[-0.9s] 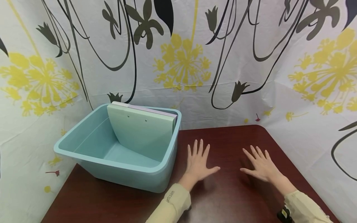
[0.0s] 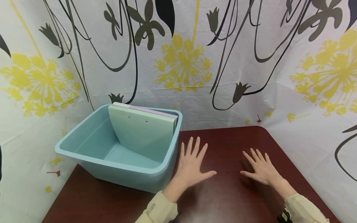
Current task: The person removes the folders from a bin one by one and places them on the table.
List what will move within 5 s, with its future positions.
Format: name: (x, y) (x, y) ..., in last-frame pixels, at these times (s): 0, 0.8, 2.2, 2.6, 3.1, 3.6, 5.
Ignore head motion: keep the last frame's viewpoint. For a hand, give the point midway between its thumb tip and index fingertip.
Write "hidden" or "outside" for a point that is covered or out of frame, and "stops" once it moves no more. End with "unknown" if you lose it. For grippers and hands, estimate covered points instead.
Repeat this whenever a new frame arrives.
right hand: (246, 162) (248, 163) (245, 162) (245, 161) (240, 158) (229, 153) (202, 131)

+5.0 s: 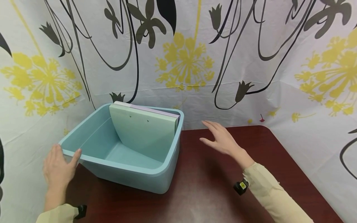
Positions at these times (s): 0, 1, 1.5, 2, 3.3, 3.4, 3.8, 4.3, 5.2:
mint green folder: (144, 131) (144, 131) (144, 131) (143, 131) (137, 116) (139, 111) (144, 91) (163, 75) (209, 64)
right hand: (204, 130) (178, 118) (166, 116) (162, 118) (166, 108) (169, 104) (185, 94) (207, 93) (257, 92)

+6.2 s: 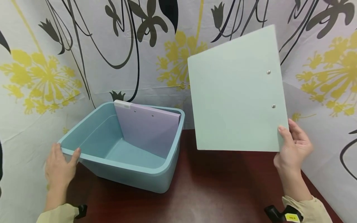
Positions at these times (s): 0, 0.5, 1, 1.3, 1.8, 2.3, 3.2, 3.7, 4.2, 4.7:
mint green folder: (238, 96) (228, 126) (219, 146) (215, 151) (211, 155) (209, 156) stops
right hand: (286, 123) (274, 142) (258, 158) (251, 160) (245, 161) (242, 163) (241, 167) (240, 167) (236, 155) (225, 139)

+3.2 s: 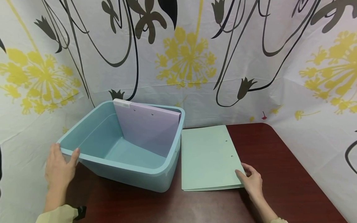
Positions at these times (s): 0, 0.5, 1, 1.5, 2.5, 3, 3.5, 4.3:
right hand: (242, 166) (242, 166) (237, 154) (226, 138) (202, 125) (190, 116) (177, 113) (166, 113)

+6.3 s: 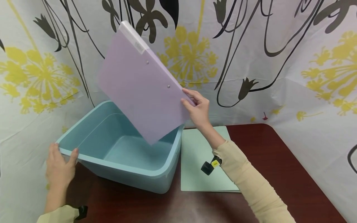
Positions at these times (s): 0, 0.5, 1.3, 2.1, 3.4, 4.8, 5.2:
lavender folder: (143, 85) (163, 77) (201, 70) (235, 79) (260, 127) (264, 150) (264, 152)
right hand: (186, 94) (208, 93) (249, 95) (284, 107) (305, 141) (306, 154) (304, 155)

